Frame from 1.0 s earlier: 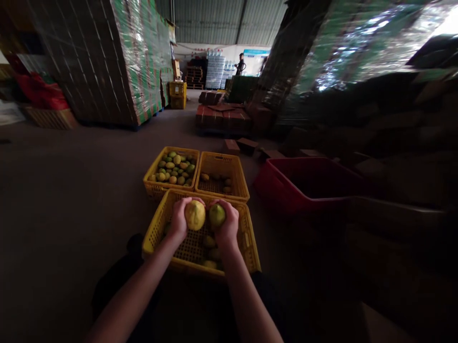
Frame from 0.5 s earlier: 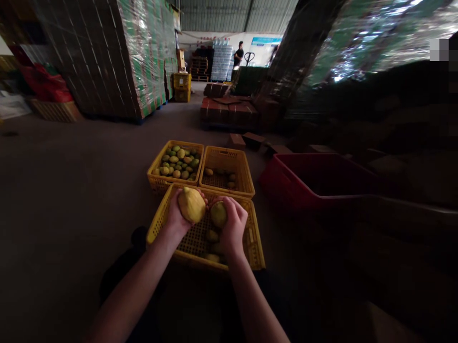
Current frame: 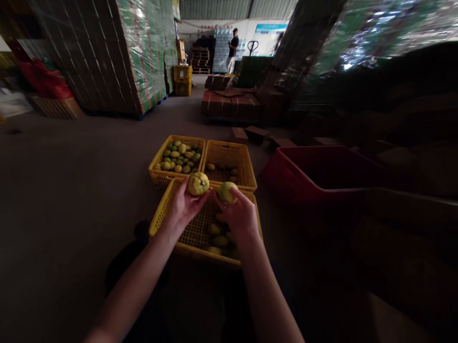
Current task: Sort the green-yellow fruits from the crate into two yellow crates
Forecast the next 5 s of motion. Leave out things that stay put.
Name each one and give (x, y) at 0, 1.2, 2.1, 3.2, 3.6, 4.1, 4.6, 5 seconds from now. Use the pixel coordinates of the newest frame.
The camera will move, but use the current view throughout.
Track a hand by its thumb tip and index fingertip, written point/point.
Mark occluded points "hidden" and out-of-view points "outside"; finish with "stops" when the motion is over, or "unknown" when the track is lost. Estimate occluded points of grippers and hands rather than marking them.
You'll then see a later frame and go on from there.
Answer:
large bumpy yellow fruit: (198, 184) (195, 185) (201, 203) (200, 204) (197, 212) (218, 206) (218, 205) (217, 210)
small green fruit: (228, 192) (227, 195) (221, 208) (206, 188) (202, 190) (189, 186) (198, 198) (195, 203)
left hand: (190, 177)/(200, 176) (182, 173)/(195, 174) (196, 186)/(206, 193) (198, 185)/(202, 187) (195, 180)/(203, 182) (176, 177)/(189, 178) (195, 181)/(207, 185) (191, 186)/(202, 195)
right hand: (231, 189)/(232, 187) (224, 196)/(227, 194) (234, 193)/(215, 199) (209, 191)/(202, 179) (206, 207)/(197, 196) (235, 195)/(217, 192) (236, 196)/(219, 191) (233, 200)/(215, 196)

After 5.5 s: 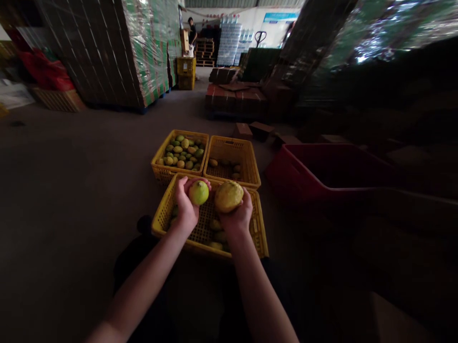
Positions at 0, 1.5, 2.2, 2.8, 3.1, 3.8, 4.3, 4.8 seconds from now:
large bumpy yellow fruit: (229, 196) (229, 190) (221, 191) (227, 191) (231, 191) (227, 211) (225, 210) (224, 206)
small green fruit: (198, 192) (193, 183) (195, 185) (203, 181) (211, 187) (202, 206) (201, 205) (201, 202)
left hand: (187, 177)/(201, 179) (189, 170)/(199, 176) (189, 175)/(200, 174) (208, 178)/(204, 173) (212, 188)/(211, 175) (200, 187)/(212, 200) (199, 186)/(211, 199) (199, 184)/(209, 194)
right hand: (242, 184)/(228, 183) (239, 179)/(228, 178) (232, 178)/(222, 178) (234, 179)/(227, 179) (241, 178)/(231, 178) (239, 195)/(220, 198) (236, 194)/(218, 198) (233, 191)/(218, 193)

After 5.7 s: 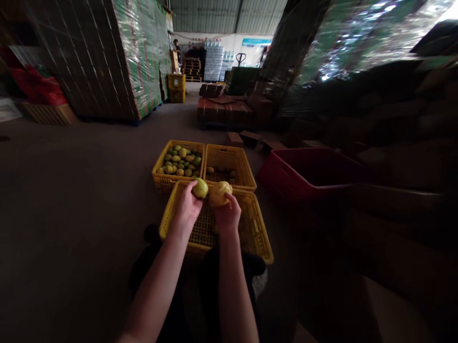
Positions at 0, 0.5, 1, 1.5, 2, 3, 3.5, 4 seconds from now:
large bumpy yellow fruit: (220, 193) (222, 203) (238, 198) (252, 209) (249, 201) (272, 208) (274, 207) hidden
small green fruit: (200, 189) (205, 183) (208, 190) (196, 186) (206, 188) (189, 182) (196, 188) (197, 187)
left hand: (196, 181)/(197, 180) (201, 179)/(215, 173) (202, 183)/(211, 179) (193, 180)/(196, 175) (202, 181)/(208, 180) (180, 176)/(192, 175) (189, 180)/(202, 183) (194, 180)/(199, 182)
right hand: (226, 193)/(223, 188) (228, 196)/(217, 189) (248, 193)/(241, 188) (262, 203)/(256, 200) (261, 197)/(255, 193) (282, 208)/(274, 202) (281, 205)/(275, 200) unknown

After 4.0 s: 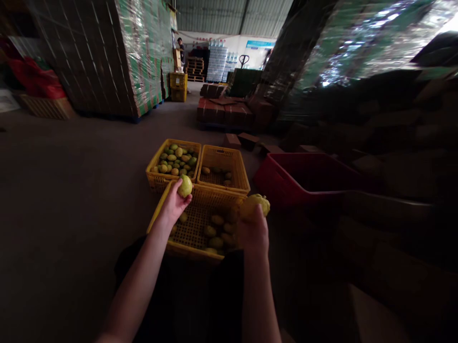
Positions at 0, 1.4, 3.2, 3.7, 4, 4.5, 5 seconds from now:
large bumpy yellow fruit: hidden (226, 200) (230, 212) (227, 214) (231, 215) (232, 219) (258, 218)
small green fruit: (185, 187) (207, 196) (216, 199) (213, 202) (214, 203) (204, 202) (196, 247)
left hand: (182, 179)/(187, 182) (201, 186)/(205, 187) (217, 193)/(214, 197) (211, 188)/(210, 197) (210, 188)/(214, 201) (202, 186)/(213, 198) (205, 231)/(200, 240)

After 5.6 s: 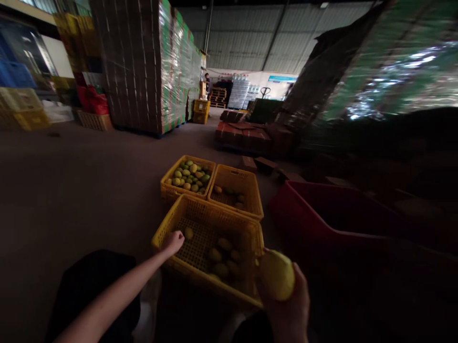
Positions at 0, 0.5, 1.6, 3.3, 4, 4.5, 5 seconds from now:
large bumpy yellow fruit: (276, 275) (238, 233) (220, 185) stops
smooth yellow fruit: (189, 232) (189, 232) hidden (191, 208) (202, 210) (210, 211) (219, 212)
large green-yellow fruit: (221, 271) (221, 271) (221, 271) (217, 268) (227, 224) (235, 219) (235, 228)
left hand: (183, 237)/(183, 242) (183, 256)/(179, 261) unknown
right hand: (283, 267)/(268, 258) (242, 224)/(234, 218) (232, 247)/(234, 249) (210, 260)/(211, 256) (230, 215)/(224, 215) (230, 211)/(236, 209) (234, 215)/(233, 212)

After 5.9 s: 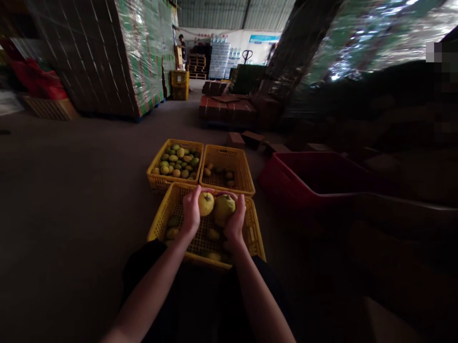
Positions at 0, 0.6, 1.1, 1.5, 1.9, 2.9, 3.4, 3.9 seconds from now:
smooth yellow fruit: (205, 204) (204, 208) (195, 203) (194, 196) (187, 192) (183, 188) (182, 193) (178, 196)
left hand: (198, 186)/(210, 193) (201, 190)/(212, 202) (191, 188)/(198, 188) (187, 185)/(193, 185) (184, 186)/(197, 183) (180, 182)/(190, 176) (178, 181)/(188, 179) (170, 186)/(177, 183)
right hand: (241, 195)/(219, 197) (235, 206)/(219, 203) (234, 196)/(223, 197) (230, 192)/(227, 194) (234, 194)/(224, 195) (230, 196)/(224, 196) (228, 193)/(222, 195) (231, 196)/(227, 198)

